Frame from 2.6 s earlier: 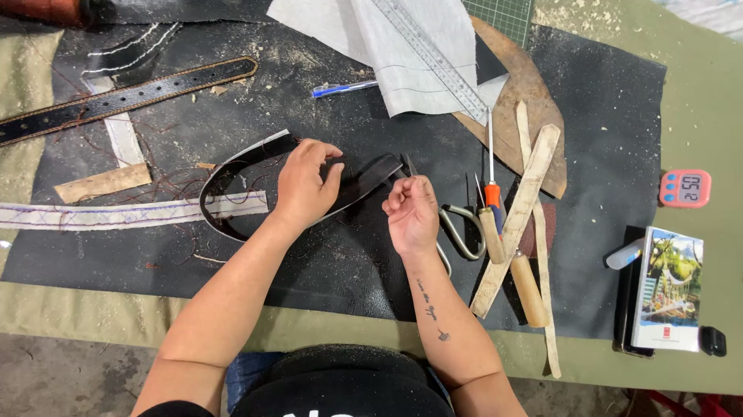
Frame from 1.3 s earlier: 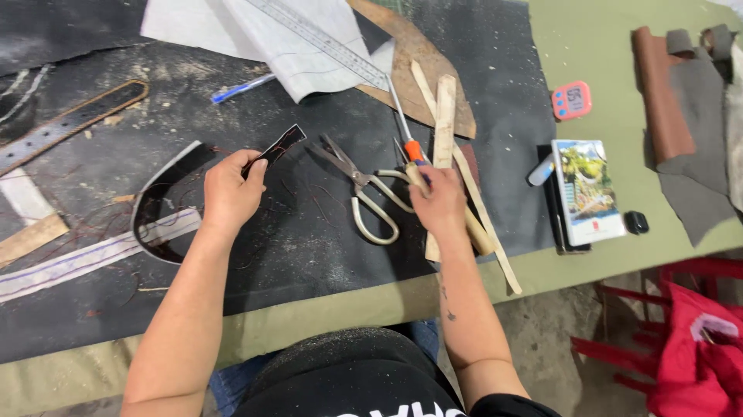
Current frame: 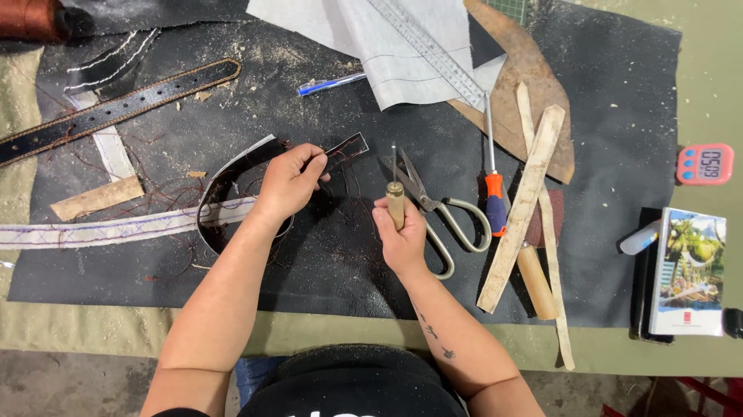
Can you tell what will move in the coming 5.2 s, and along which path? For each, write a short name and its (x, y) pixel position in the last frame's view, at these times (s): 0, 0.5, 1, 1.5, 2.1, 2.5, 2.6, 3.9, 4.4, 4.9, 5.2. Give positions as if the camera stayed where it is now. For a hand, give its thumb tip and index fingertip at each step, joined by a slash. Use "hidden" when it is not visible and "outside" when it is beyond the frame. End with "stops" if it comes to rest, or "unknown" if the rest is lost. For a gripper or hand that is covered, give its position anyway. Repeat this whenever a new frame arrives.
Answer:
black leather strap with white backing: (214, 242) (221, 244) (224, 245) (228, 244) (218, 242) (279, 240) (280, 241) (274, 231) (276, 230) stops
small wooden-handled awl: (396, 199) (383, 172) (403, 173) (399, 172) (401, 174) (409, 172) (408, 172) (343, 183) (343, 183) (340, 187) (335, 189)
reddish-brown stitching thread: (348, 185) (346, 169) (353, 173) (358, 186) (343, 175) (325, 157) (332, 164) hidden hidden hidden hidden
left hand: (321, 158)/(330, 162) (330, 164)/(340, 171) (338, 168)/(346, 175) (351, 182)/(355, 190) (330, 163)/(334, 169) (294, 143)/(294, 137) (305, 151)/(304, 144) (299, 146)/(306, 141) (300, 146)/(307, 137) stops
right hand: (375, 209)/(375, 207) (357, 182)/(362, 183) (373, 181)/(385, 164) (371, 180)/(377, 188) (371, 184)/(380, 192) (379, 179)/(388, 193) (378, 179)/(387, 191) (349, 195)/(347, 171) (348, 196)/(345, 172) (344, 201)/(341, 171) (336, 203)/(334, 172)

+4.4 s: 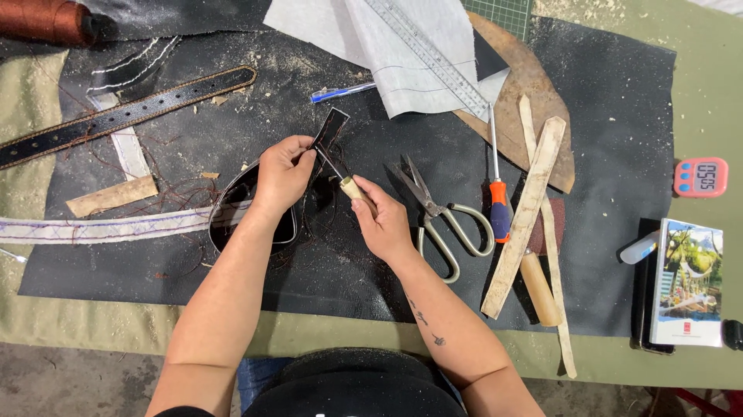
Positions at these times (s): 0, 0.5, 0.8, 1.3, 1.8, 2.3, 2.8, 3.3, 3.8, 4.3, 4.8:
black leather strap with white backing: (284, 232) (288, 233) (289, 230) (295, 231) (298, 229) (294, 233) (292, 233) (293, 233) (292, 234) (231, 241) (247, 250)
small wooden-handled awl: (351, 188) (348, 192) (344, 193) (341, 190) (345, 198) (339, 207) (339, 207) (339, 207) (343, 201) (355, 197) (378, 245)
blue ballpoint pen: (344, 91) (344, 91) (344, 91) (344, 91) (344, 91) (344, 91) (389, 75) (615, 229) (609, 256) stops
left hand: (311, 151)/(318, 143) (313, 148)/(316, 141) (314, 148)/(314, 144) (314, 155)/(316, 153) (316, 158)/(318, 156) (316, 154)/(316, 152) (320, 150)/(317, 149) (322, 152)/(318, 149) (317, 151)/(318, 146) (325, 156)/(331, 149) (346, 207)/(362, 199)
right hand: (357, 200)/(354, 177) (352, 204)/(351, 176) (345, 206)/(344, 177) (347, 211)/(337, 184) (350, 199)/(345, 183) (357, 137)/(351, 120) (372, 77)/(380, 68) (610, 239)/(641, 214) (334, 227)/(346, 180) (354, 206)/(352, 180) (387, 252)/(366, 227)

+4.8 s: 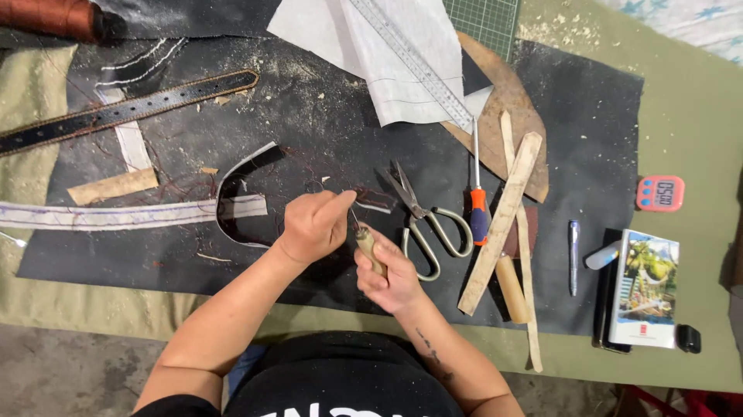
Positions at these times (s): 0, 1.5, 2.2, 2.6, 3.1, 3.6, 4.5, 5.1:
black leather strap with white backing: (246, 239) (258, 284) (256, 280) (255, 273) (256, 272) (253, 291) (261, 265) (271, 281)
small wooden-handled awl: (366, 241) (387, 308) (390, 319) (392, 309) (391, 307) (396, 300) (395, 288) (405, 284)
left hand: (339, 204)/(353, 197) (366, 292)/(370, 282) (369, 319)/(372, 310) (367, 309)/(366, 309) (362, 300)/(365, 299) (362, 317)/(362, 292) (364, 259)/(365, 261) (365, 279)/(377, 269)
right hand: (374, 247)/(356, 223) (398, 334)/(379, 302) (404, 346)/(378, 315) (396, 339)/(388, 298) (400, 335)/(378, 299) (403, 330)/(393, 290) (398, 317)/(393, 276) (412, 315)/(403, 277)

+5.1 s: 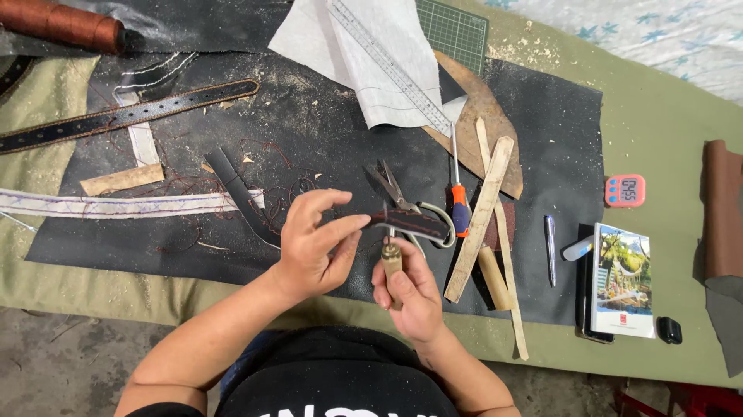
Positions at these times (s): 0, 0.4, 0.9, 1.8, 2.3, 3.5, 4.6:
black leather strap with white backing: (269, 235) (278, 237) (270, 228) (265, 225) (256, 219) (267, 228) (269, 233)
small wooden-handled awl: (391, 257) (386, 263) (374, 252) (356, 253) (355, 243) (371, 233) (372, 242)
left hand: (352, 227)/(363, 217) (369, 224)/(373, 215) (358, 232)/(358, 219) (337, 220)/(342, 220) (326, 191)/(341, 196) (341, 195)/(352, 209) (345, 205)/(355, 206)
right hand: (396, 273)/(388, 242) (392, 277)/(376, 239) (376, 282)/(377, 251) (358, 283)/(357, 248) (363, 266)/(360, 234) (375, 248)/(373, 230) (374, 254)/(370, 236)

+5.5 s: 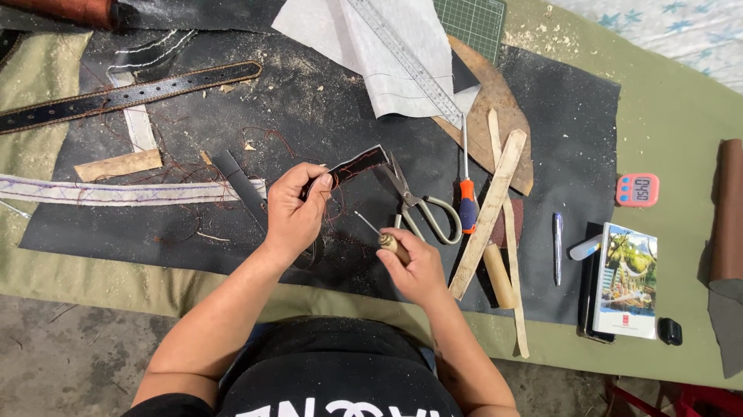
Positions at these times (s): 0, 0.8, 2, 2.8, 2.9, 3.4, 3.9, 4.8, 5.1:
black leather strap with white backing: (265, 220) (263, 217) (276, 234) (279, 236) (276, 232) stops
small wooden-handled awl: (389, 243) (372, 253) stops
reddish-brown stitching thread: (334, 204) (347, 207) (353, 211) (354, 211) (359, 203) (365, 214) (364, 212) (374, 214) (376, 218)
left hand: (326, 171)/(333, 183) (334, 183)/(335, 185) (352, 189)/(353, 192) (358, 193)/(364, 184) (351, 196)/(358, 184) (357, 205)/(358, 187) (355, 209)/(351, 187) (358, 210)/(346, 191) (362, 223)/(356, 199)
right hand: (378, 251)/(382, 232) (360, 206)/(355, 194) (354, 211)/(354, 209) (354, 211)/(351, 216) (368, 210)/(361, 216) (380, 211)/(369, 228) (378, 205)/(373, 234) (397, 216)/(388, 210) (384, 217)/(386, 210)

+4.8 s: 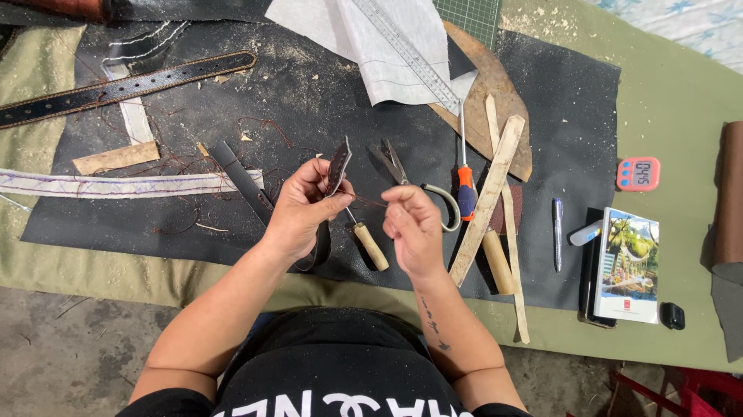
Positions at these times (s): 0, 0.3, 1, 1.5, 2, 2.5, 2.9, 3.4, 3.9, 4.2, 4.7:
reddish-brown stitching thread: (369, 200) (370, 205) (363, 207) (356, 215) (358, 219) (360, 204) (364, 209) (364, 205) (372, 207) (378, 197) (394, 201)
left hand: (353, 198)/(342, 178) (357, 211)/(351, 187) (360, 210)/(354, 189) (361, 199)/(355, 186) (360, 200)/(353, 184) (355, 193)/(346, 177) (356, 188)/(347, 176) (367, 197)/(357, 185) (356, 187)/(345, 178) (348, 180)/(345, 170) (338, 169)/(349, 175)
right hand: (393, 203)/(384, 197) (380, 204)/(381, 197) (375, 203)/(368, 203) (356, 216)/(355, 217) (353, 225)/(356, 225) (376, 210)/(369, 202) (374, 215)/(378, 204) (358, 207)/(362, 201) (405, 234)/(404, 242) (435, 216)/(431, 223) (452, 199)/(443, 203)

